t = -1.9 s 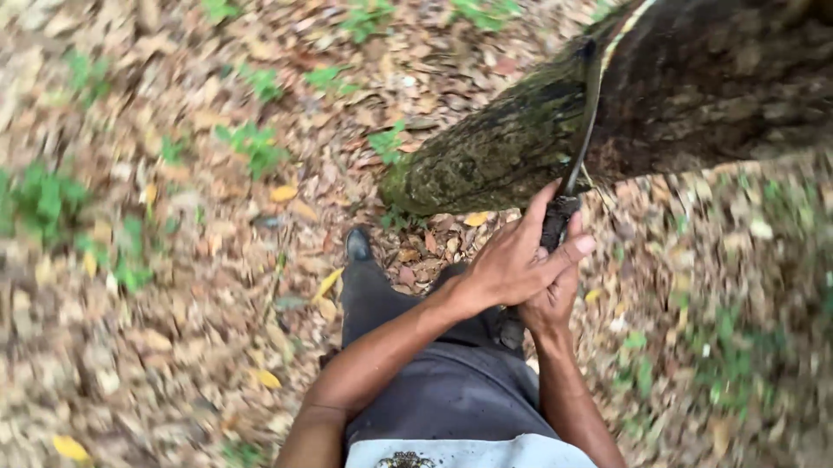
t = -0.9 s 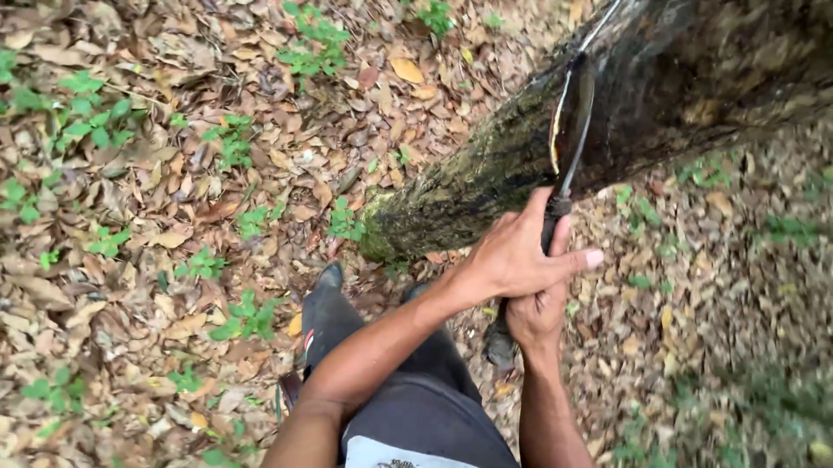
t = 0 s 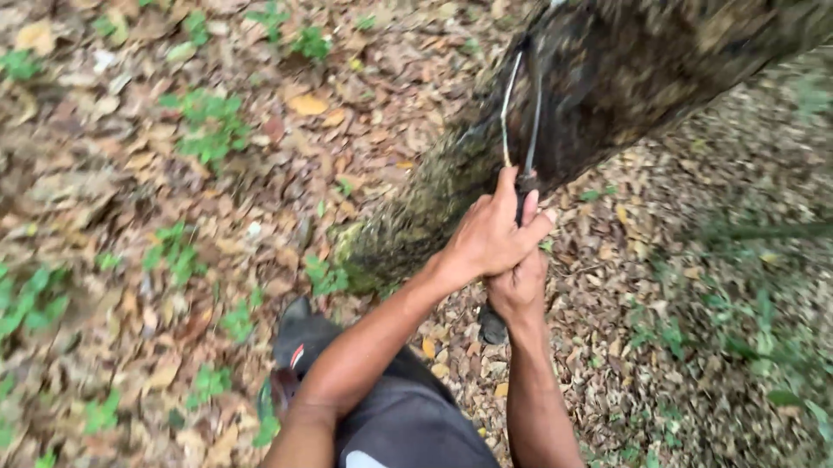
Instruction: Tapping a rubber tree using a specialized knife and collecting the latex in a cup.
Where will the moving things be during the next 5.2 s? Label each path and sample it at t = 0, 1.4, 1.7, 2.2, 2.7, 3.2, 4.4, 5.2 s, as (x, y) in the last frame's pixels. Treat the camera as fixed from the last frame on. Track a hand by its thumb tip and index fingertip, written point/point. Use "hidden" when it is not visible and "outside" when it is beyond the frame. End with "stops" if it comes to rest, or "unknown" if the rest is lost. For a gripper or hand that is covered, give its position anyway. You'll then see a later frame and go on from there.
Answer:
curved rubber tapping knife: (527, 185) (518, 223) (522, 223) (525, 232) (534, 231) (554, 237) (560, 243) (601, 253)
left hand: (546, 213)/(518, 171) (535, 244)/(510, 220) (538, 245)/(523, 238) (542, 251)/(509, 234) (554, 253)/(526, 238) (579, 259)/(548, 239) (579, 259)/(548, 241) (642, 272)/(604, 261)
right hand: (500, 243)/(510, 205) (496, 281)/(489, 257) (498, 279)/(519, 238) (504, 297)/(506, 264) (520, 288)/(527, 250) (547, 284)/(565, 245) (556, 297)/(561, 255) (607, 285)/(592, 268)

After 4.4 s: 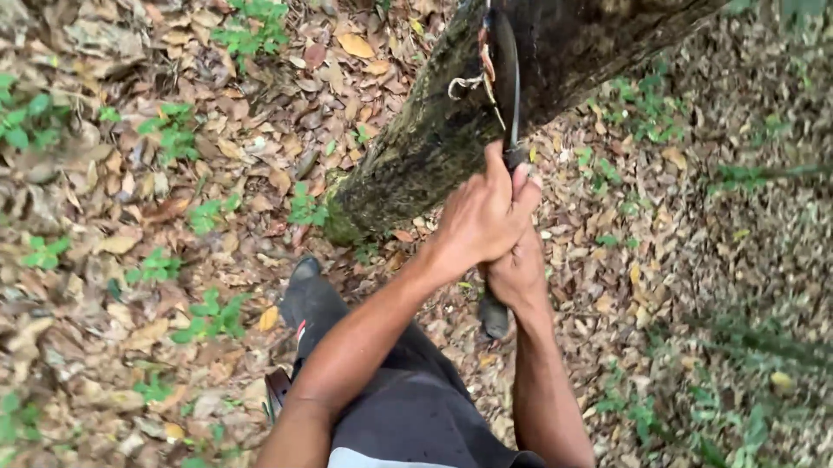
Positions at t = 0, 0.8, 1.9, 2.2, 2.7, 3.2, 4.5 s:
curved rubber tapping knife: (514, 159) (563, 202) (559, 160) (586, 185) (559, 141) (567, 158) (582, 157)
left hand: (528, 178)/(503, 156) (596, 220)/(560, 202) (597, 177)/(551, 172) (620, 196)/(566, 182) (588, 156)/(562, 155) (595, 168)/(553, 162) (606, 165)/(580, 167)
right hand: (489, 226)/(512, 177) (561, 254)/(554, 234) (566, 210)/(549, 177) (601, 227)/(587, 190) (570, 200)/(548, 195) (591, 208)/(574, 188) (603, 191)/(585, 184)

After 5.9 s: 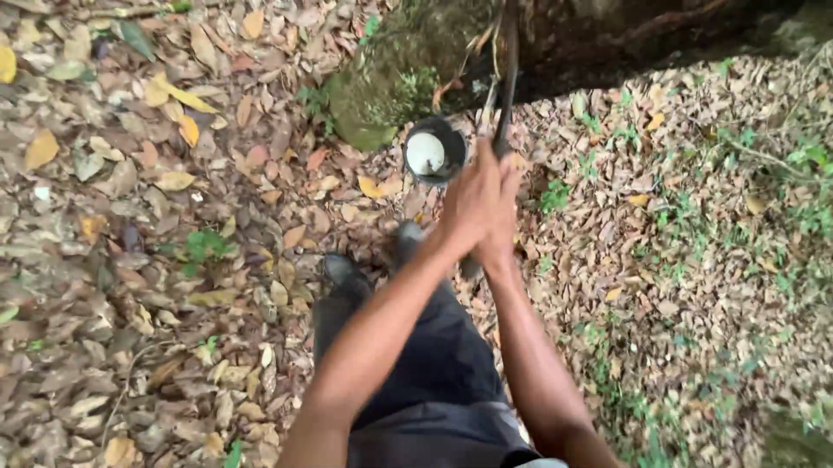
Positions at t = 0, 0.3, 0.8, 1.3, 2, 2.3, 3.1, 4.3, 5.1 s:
curved rubber tapping knife: (501, 140) (506, 151) (512, 143) (526, 144) (525, 141) (536, 138) (548, 135) (627, 152) (529, 130)
left hand: (511, 164)/(494, 150) (521, 174)/(496, 150) (522, 166)/(498, 145) (545, 167)/(520, 146) (536, 163)/(519, 151) (557, 163)/(537, 151) (566, 153)/(540, 146) (509, 88)/(506, 79) (404, 175)/(405, 120)
right hand: (466, 203)/(488, 170) (469, 219)/(483, 197) (507, 206)/(507, 188) (515, 200)/(517, 180) (507, 197)/(506, 184) (523, 188)/(525, 176) (558, 174)/(555, 173) (621, 205)/(643, 164) (501, 152)/(518, 131)

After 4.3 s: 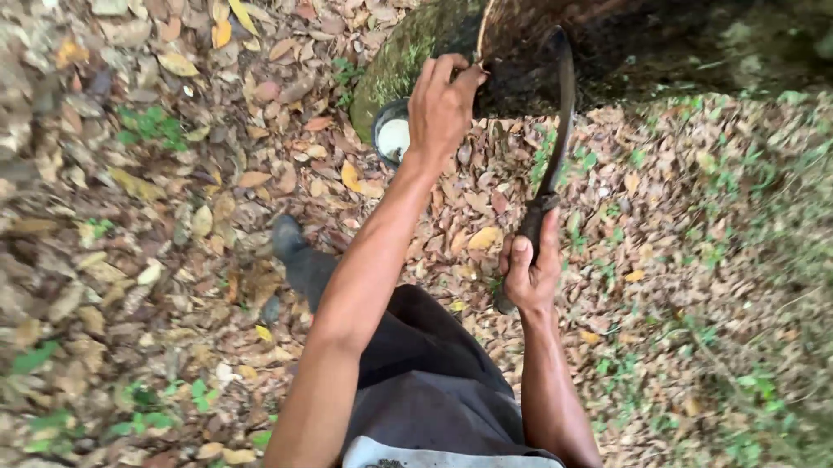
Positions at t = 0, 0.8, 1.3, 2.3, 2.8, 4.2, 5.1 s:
curved rubber tapping knife: (549, 182) (466, 108) (516, 197) (413, 151) (430, 170) (440, 171) (447, 171)
left hand: (475, 78)/(477, 71) (318, 72)/(351, 26) (455, 69)/(448, 76) (365, 176)/(363, 177) (367, 144)/(372, 134) (379, 152)/(383, 166) (375, 146)/(364, 134)
right hand: (522, 239)/(559, 203) (429, 115)/(455, 105) (444, 174)/(460, 187) (386, 183)/(398, 176) (400, 191)/(410, 205) (403, 168)/(415, 171) (408, 166)/(420, 169)

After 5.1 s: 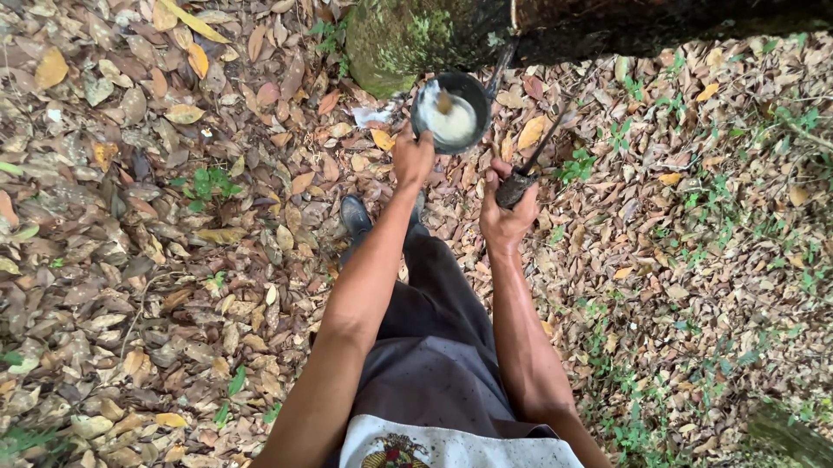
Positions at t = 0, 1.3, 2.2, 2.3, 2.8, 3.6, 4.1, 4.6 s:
curved rubber tapping knife: (530, 161) (543, 163) (392, 117) (384, 112) (524, 130) (521, 126) (526, 122) (502, 109)
black latex collection cup: (452, 112) (454, 102) (440, 136) (440, 136) (447, 114) (471, 121) (454, 108) (448, 104)
left hand: (426, 134)/(408, 123) (438, 90)/(437, 91) (323, 146)/(311, 136) (329, 147)/(324, 142) (422, 124)/(413, 94) (444, 145)/(456, 140) (434, 134)/(433, 117) (437, 122)/(406, 102)
right hand: (491, 172)/(502, 168) (488, 182)/(500, 180) (362, 181)/(380, 161) (360, 172)/(376, 152) (481, 176)/(506, 170) (479, 173)/(500, 166) (486, 169)/(508, 161) (468, 160)/(488, 148)

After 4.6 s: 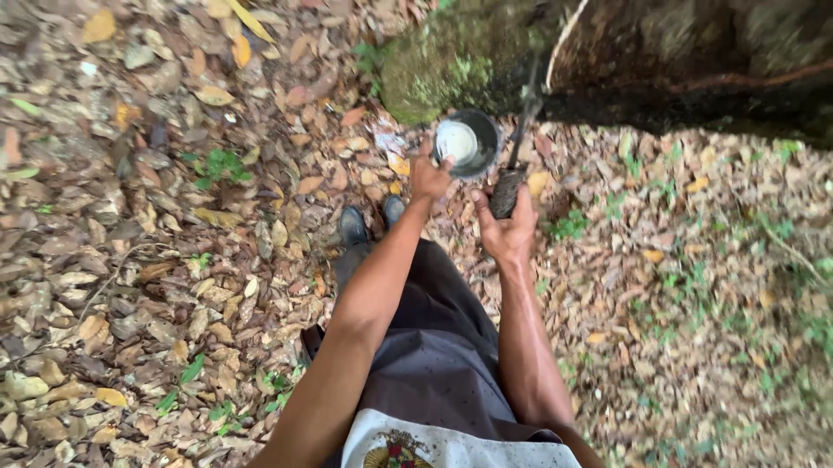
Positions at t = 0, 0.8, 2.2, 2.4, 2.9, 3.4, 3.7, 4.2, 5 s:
curved rubber tapping knife: (514, 156) (165, 70) hidden hidden hidden hidden hidden hidden hidden
black latex collection cup: (465, 143) (380, 189) hidden hidden hidden hidden hidden hidden hidden
left hand: (451, 157)/(426, 133) (106, 176)/(137, 173) unknown
right hand: (476, 194)/(496, 187) (183, 160)/(196, 130) unknown

